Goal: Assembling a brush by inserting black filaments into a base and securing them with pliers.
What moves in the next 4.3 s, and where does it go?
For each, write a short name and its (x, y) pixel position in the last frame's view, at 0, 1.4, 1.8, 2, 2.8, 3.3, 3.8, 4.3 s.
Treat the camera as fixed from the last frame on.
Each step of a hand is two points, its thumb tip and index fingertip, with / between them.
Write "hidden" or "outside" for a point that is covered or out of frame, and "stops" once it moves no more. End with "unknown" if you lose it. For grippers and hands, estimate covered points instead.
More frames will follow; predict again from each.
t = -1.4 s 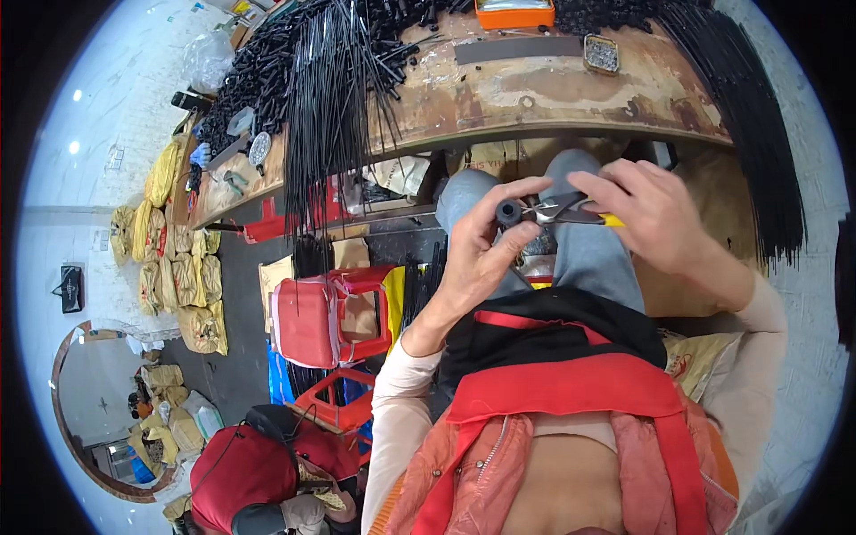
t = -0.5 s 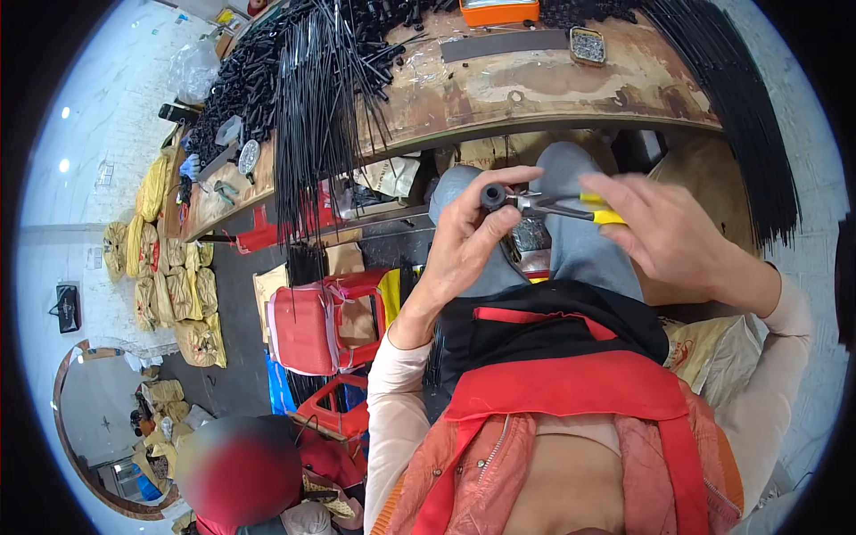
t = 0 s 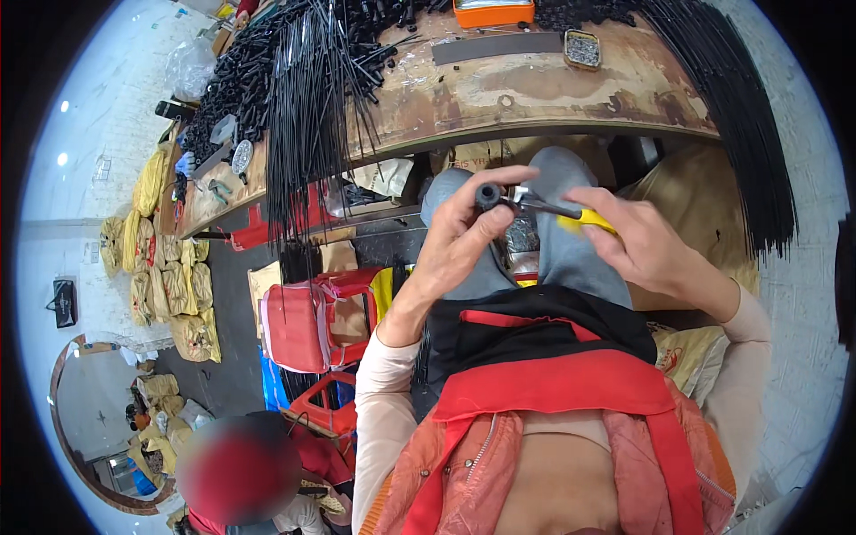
yellow-handled pliers: (562, 210) (558, 192) (567, 54) (574, 42) (590, 130) (610, 186) (603, 188) (572, 224)
black rod bundle with plastic hub: (490, 203) (479, 199) (500, 168) (505, 171) (505, 227) (526, 240) (521, 231) (507, 213)
left hand: (515, 217)/(527, 183) (482, 188)/(491, 179) (507, 142)/(516, 143) (514, 147)/(522, 144) (508, 196)/(531, 165) (527, 217)/(557, 176) (525, 208)/(547, 165) (503, 189)/(536, 197)
right hand: (586, 249)/(572, 218) (571, 210)/(580, 201) (596, 60)/(590, 53) (592, 55)/(590, 49) (565, 159)/(556, 156) (559, 215)/(553, 206) (545, 214)/(549, 201) (593, 242)/(581, 228)

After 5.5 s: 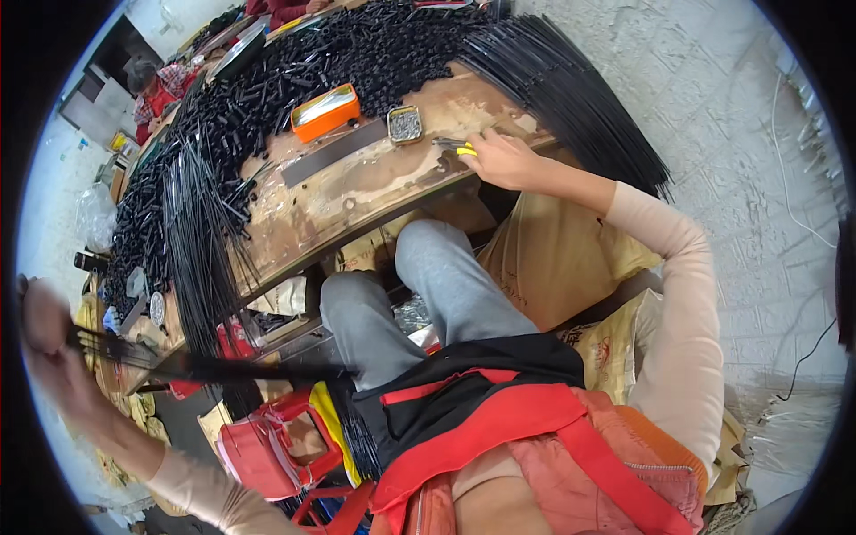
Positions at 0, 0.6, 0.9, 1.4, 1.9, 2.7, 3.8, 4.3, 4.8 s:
yellow-handled pliers: (463, 148) (488, 136) stops
bundle of thin black rods: hidden hidden (565, 43) (491, 35) (283, 186) (323, 239) (322, 233) (325, 207) (319, 189)
left hand: (40, 327)/(35, 283) (338, 367)/(330, 364) (344, 362)/(334, 353) (418, 234)/(430, 211) (315, 223)/(338, 227) (288, 216)/(334, 198) (281, 213)/(329, 199) (298, 190)/(308, 177) (295, 189)/(300, 168)
right hand: (465, 160)/(480, 152) (553, 90)/(556, 87) (563, 46)/(574, 45) outside/(463, 3) (332, 86)/(349, 130) (240, 90)/(231, 128) (327, 275)/(323, 266) (341, 229)/(333, 226) (345, 212)/(324, 189)

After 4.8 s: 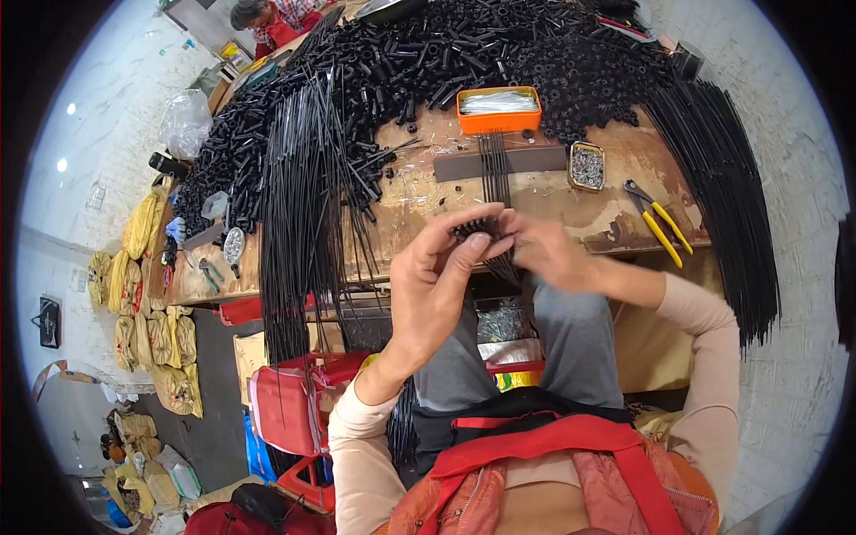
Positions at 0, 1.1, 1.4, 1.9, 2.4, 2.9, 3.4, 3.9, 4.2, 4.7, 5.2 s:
bundle of thin black rods: (495, 227) (500, 261) (498, 256) (495, 257) (493, 250) (489, 253) (495, 257) (491, 257) (494, 260) (500, 229) (504, 231)
thin silver wire: hidden hidden hidden hidden hidden hidden hidden (512, 200) (493, 209) (482, 225) (522, 297)
left hand: (483, 235)/(494, 206) (497, 219)/(505, 186) (498, 222)/(499, 186) (498, 216)/(498, 185) (490, 210)/(497, 188) (480, 210)/(487, 188) (492, 217)/(497, 195) (484, 214)/(492, 187) (494, 222)/(500, 189) (509, 275)/(515, 216) (497, 269)/(527, 218)
right hand: (503, 251)/(490, 217) (517, 331)/(514, 327) (500, 308)/(501, 303) (528, 303)/(515, 302) (555, 208)/(517, 190) (551, 212)/(505, 192) (540, 213)/(508, 192) (580, 206)/(553, 184) (572, 215)/(542, 194) (563, 164)/(553, 148) (501, 99)/(501, 95)

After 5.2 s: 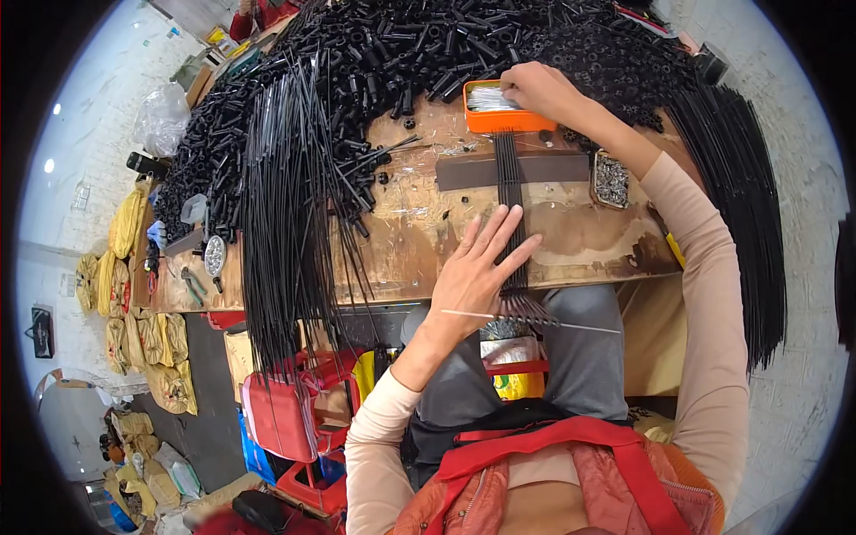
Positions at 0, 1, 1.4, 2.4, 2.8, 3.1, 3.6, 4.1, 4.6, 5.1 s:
bundle of thin black rods: (512, 247) (510, 246) (509, 245) (510, 236) (507, 237) (516, 285) (508, 313) stops
thin silver wire: (530, 321) (509, 313) (500, 309) (495, 279) (525, 283) (520, 407) (477, 486) stops
thin silver wire: hidden hidden hidden hidden hidden hidden (502, 140) (506, 140) (494, 155) (487, 156)
right hand: (509, 92)/(508, 87) (538, 151)/(526, 135) (534, 147)/(520, 131) (548, 132)/(540, 127) (526, 129)/(518, 121) (513, 92)/(511, 87) (545, 151)/(529, 142) (539, 150)/(530, 142) (537, 154)/(523, 146) (530, 152)/(518, 144)

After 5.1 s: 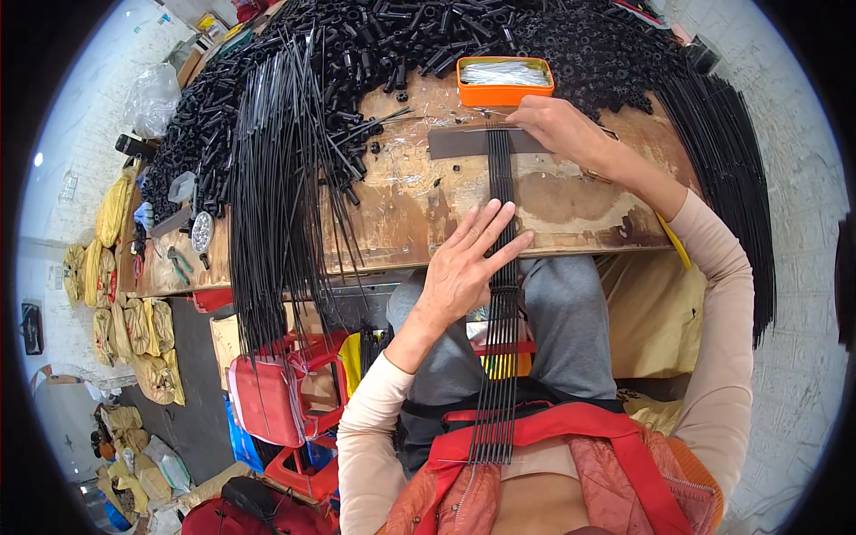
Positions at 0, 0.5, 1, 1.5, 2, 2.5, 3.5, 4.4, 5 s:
bundle of thin black rods: (503, 285) (504, 285) (505, 285) (505, 284) (508, 242) (579, 313) (538, 294) (504, 301) (518, 295)
thin silver wire: (475, 461) (482, 460) (484, 458) (486, 452) (479, 296) hidden hidden (502, 285) (513, 282)
thin silver wire: (481, 128) (478, 128) (491, 127) (483, 127) (525, 216) (581, 395) hidden (503, 279) (514, 272)
left hand: (482, 270)/(533, 234) (481, 270)/(531, 234) (480, 269)/(532, 233) (482, 269)/(535, 232) (513, 185)/(524, 162) (569, 307)/(573, 321) (528, 340)/(532, 320) (393, 82)/(387, 79) (361, 118)/(358, 118)
right hand: (524, 127)/(513, 118) (512, 123)/(507, 116) (538, 122)/(533, 117) (517, 121)/(504, 111) (511, 315)/(488, 286) (681, 119)/(593, 99) (548, 280)/(527, 300) (493, 311)/(495, 309) (503, 301)/(504, 302)

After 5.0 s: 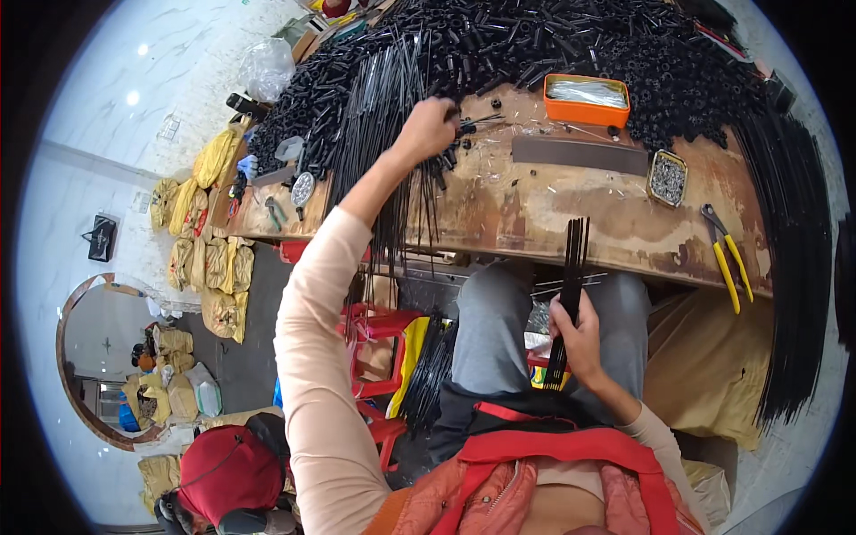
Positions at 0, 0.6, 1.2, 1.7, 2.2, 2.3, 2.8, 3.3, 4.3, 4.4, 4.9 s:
bundle of thin black rods: (568, 302) (576, 308) (573, 308) (578, 311) (576, 307) (581, 306) (575, 304) (577, 305) (575, 319) (582, 321) (551, 427)
thin silver wire: (570, 280) (578, 284) (575, 283) (583, 286) (579, 283) (584, 283) (578, 281) (580, 284) (580, 294) hidden hidden
black plastic tubular hub: hidden hidden hidden hidden hidden hidden hidden hidden (434, 113) (467, 153) (553, 412)
left hand: (455, 119)/(453, 118) (447, 157)/(455, 143) (414, 172)/(420, 163) (441, 161)/(435, 143) (421, 146)/(422, 140) (435, 137)/(434, 135) (420, 162)/(426, 155) (414, 141)/(416, 147) (451, 119)/(456, 124) (497, 152)/(503, 156) (589, 457)/(614, 440)
right hand: (553, 305)/(554, 306) (561, 311)/(562, 309) (557, 311)/(558, 310) (563, 312)/(564, 310) (560, 311)/(562, 310) (564, 309)/(566, 309) (562, 308)/(565, 305) (560, 310)/(562, 310) (560, 321)/(563, 317) (564, 320)/(566, 318) (536, 371)/(529, 359)

